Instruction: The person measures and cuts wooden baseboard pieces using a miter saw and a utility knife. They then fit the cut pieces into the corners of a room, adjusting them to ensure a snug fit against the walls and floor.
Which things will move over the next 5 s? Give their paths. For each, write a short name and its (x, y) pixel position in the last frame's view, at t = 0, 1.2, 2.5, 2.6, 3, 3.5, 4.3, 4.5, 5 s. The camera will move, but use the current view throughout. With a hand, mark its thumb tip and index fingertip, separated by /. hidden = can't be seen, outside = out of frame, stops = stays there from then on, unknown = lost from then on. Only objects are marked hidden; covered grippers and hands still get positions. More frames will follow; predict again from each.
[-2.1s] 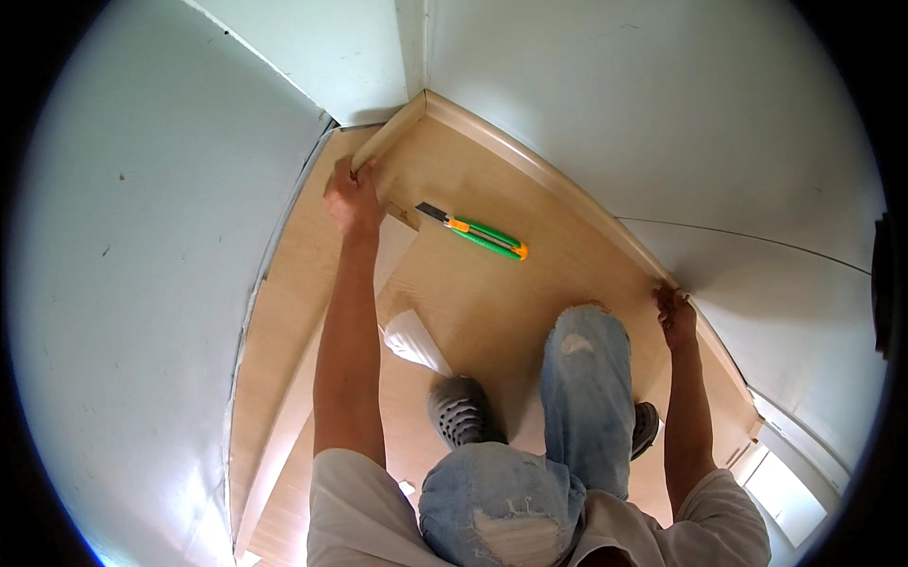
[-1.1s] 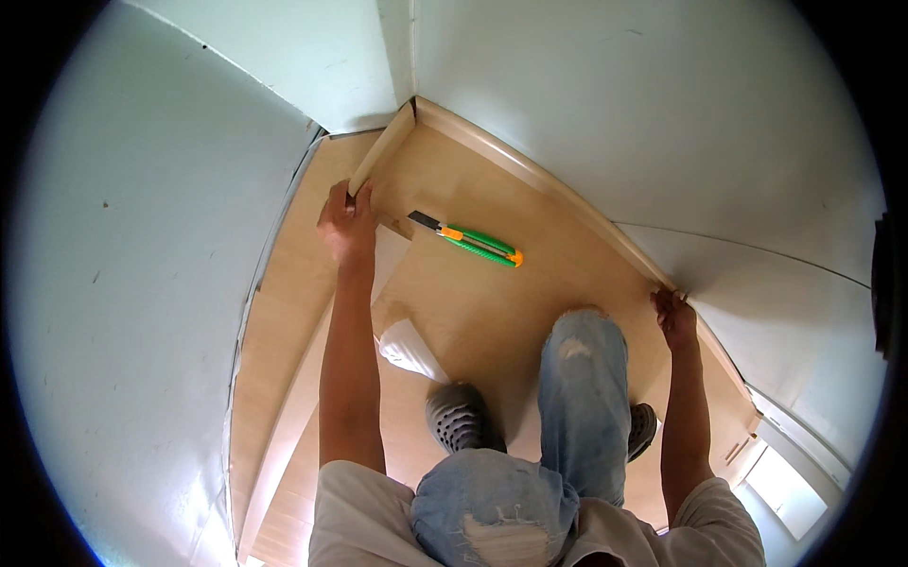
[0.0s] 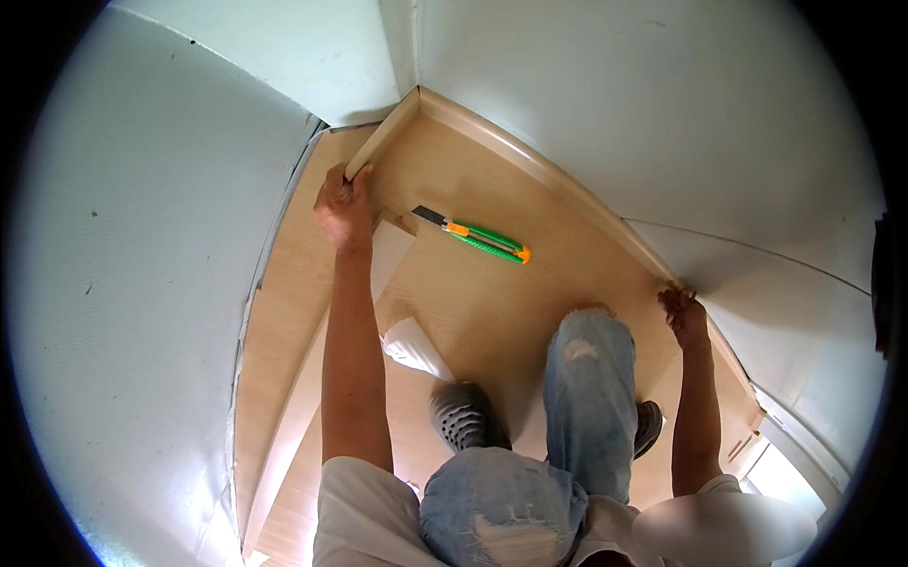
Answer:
long wooden baseboard: (613, 225) (616, 226) (617, 226) (618, 227) (618, 227) (617, 227) (617, 224) (618, 223) (584, 213)
left hand: (366, 167)/(350, 167) (369, 156)/(352, 155) stops
right hand: (684, 286)/(668, 289) (685, 285)/(668, 282) (685, 286)/(669, 286) (685, 287)/(670, 287) (685, 284)/(669, 287) (684, 284)/(668, 288) (684, 282)/(668, 282) (684, 284)/(670, 283) (604, 215)/(591, 224)

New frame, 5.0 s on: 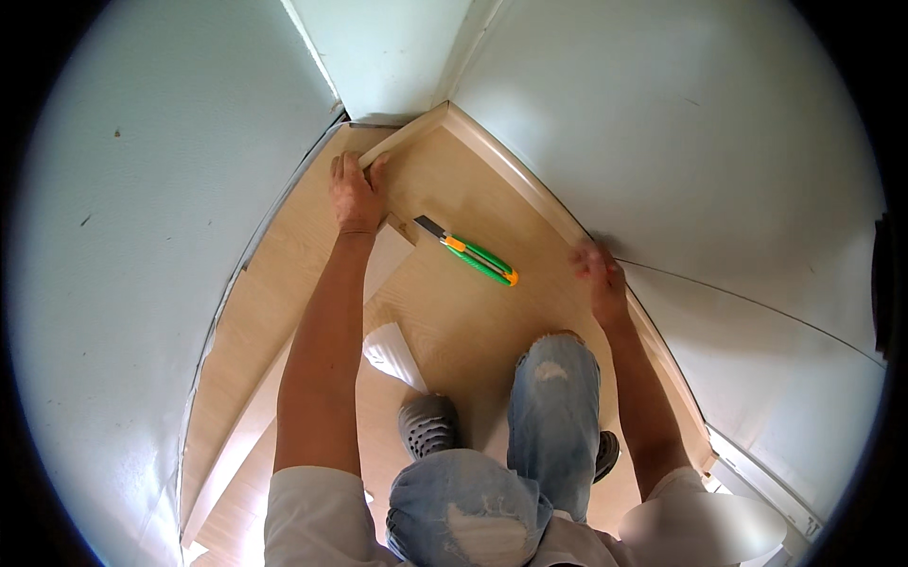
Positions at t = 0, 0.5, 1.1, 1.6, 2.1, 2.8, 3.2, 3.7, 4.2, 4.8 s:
short wooden baseboard piece: (403, 137) (401, 139) (396, 142) (396, 141) (396, 141) (400, 127) (393, 123) stops
small red pencil: hidden (451, 134) (450, 133) (455, 136) (456, 134) (461, 161) (464, 175) (456, 198) stops
left hand: (384, 157)/(362, 157) (385, 159)/(362, 161) (384, 157)/(360, 158) (383, 157)/(360, 157) (383, 157)/(361, 156) (364, 144)/(348, 136) (362, 126)/(345, 110) (362, 125)/(347, 115) (369, 123)/(347, 114) (372, 121)/(349, 114)
right hand: (593, 251)/(579, 258) (441, 134)/(449, 123) (439, 130)/(447, 120) (441, 133)/(448, 122) (443, 133)/(449, 124) (461, 129)/(460, 136) (459, 170)/(457, 157) (457, 192)/(452, 178) stops

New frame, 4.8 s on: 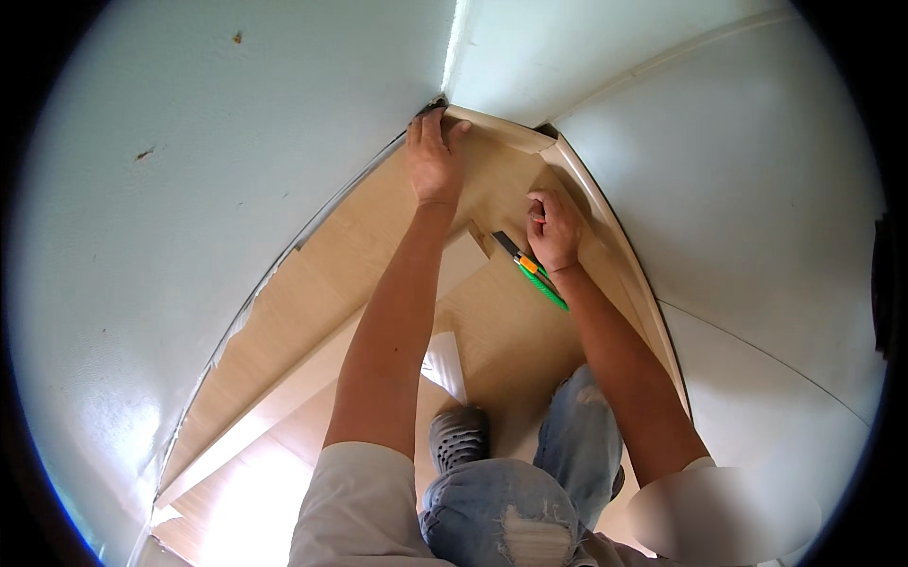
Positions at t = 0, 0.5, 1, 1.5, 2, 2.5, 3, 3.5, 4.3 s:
long wooden baseboard: (326, 364) (326, 364) (295, 400) (246, 327) (254, 309) (253, 308) (252, 307) (226, 352) (247, 305)
left hand: (466, 123)/(442, 109) (458, 135)/(432, 115) (322, 373)/(306, 353) (262, 305)/(252, 301) (271, 282)/(263, 283) (269, 287)/(264, 285) (270, 276)/(268, 279) (251, 320)/(232, 330) (208, 354)/(206, 367)

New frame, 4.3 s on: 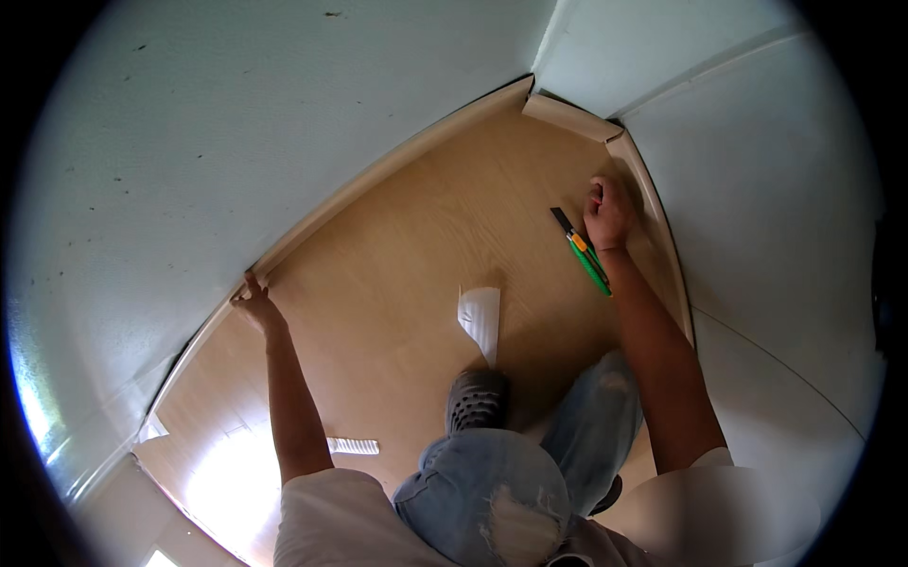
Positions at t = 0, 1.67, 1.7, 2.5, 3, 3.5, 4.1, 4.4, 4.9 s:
long wooden baseboard: (301, 234) (326, 207) stops
left hand: (250, 270)/(243, 285) (533, 111)/(513, 122) (539, 109)/(516, 119) (543, 94)/(520, 102) (538, 91)/(535, 104) (540, 90)/(546, 110) (538, 90)/(544, 105) (547, 93)/(549, 105) (543, 93)/(545, 112)

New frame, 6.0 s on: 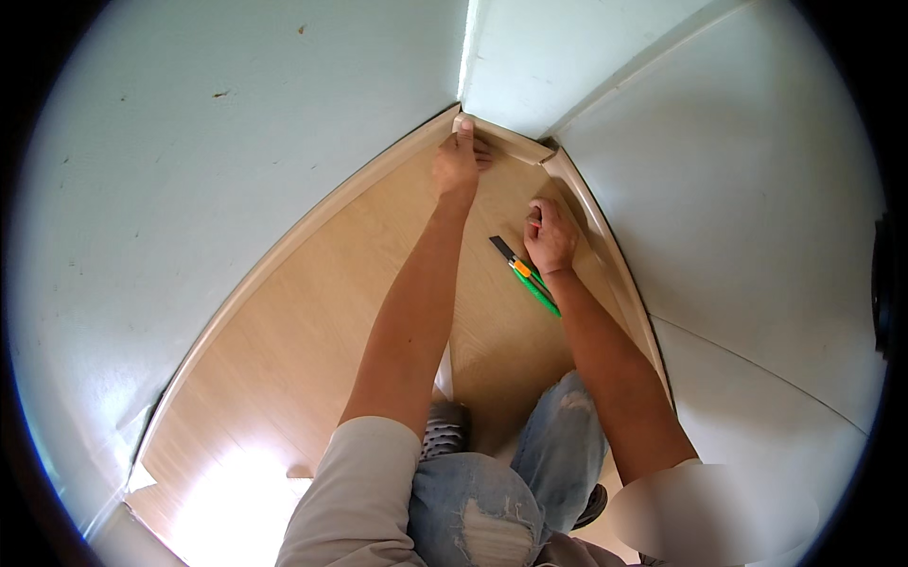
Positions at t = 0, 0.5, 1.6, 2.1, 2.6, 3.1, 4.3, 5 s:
left hand: (465, 119)/(480, 141) (480, 136)/(483, 154) (284, 242)/(285, 237) (293, 239)/(292, 227) (294, 242)/(291, 227) (301, 251)/(293, 228) (305, 255)/(301, 229) (303, 254)/(301, 228)
right hand: (534, 215)/(535, 205) (532, 216)/(534, 206) (529, 214)/(531, 202) (590, 344)/(591, 334) (597, 392)/(599, 378) stops

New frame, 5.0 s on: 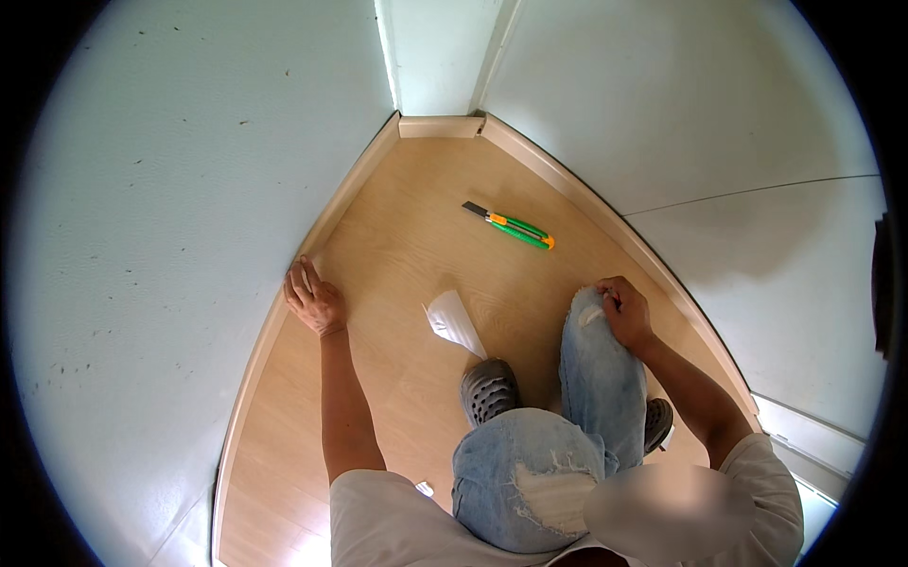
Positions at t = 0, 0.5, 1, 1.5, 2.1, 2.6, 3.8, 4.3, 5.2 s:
short wooden baseboard piece: (440, 128) (440, 128) (440, 128) (440, 128) (443, 126) (436, 129) hidden (797, 495) hidden
long wooden baseboard: (294, 276) (294, 275) (297, 269) (302, 263) (320, 236) (320, 236) (320, 236) (320, 236) hidden
left hand: (313, 283)/(305, 258) (313, 281)/(304, 257) (311, 281)/(303, 257) (317, 275)/(306, 253) (441, 130)/(442, 121) (440, 131)/(437, 125) (645, 261)/(648, 239) (802, 491)/(803, 480) (794, 453)/(795, 442)
right hand: (609, 297)/(603, 288) (609, 297)/(603, 287) (610, 298)/(604, 288) (607, 299)/(601, 291) (609, 299)/(602, 290) (611, 299)/(603, 291) (759, 439)/(756, 438) (684, 558)/(675, 554) outside

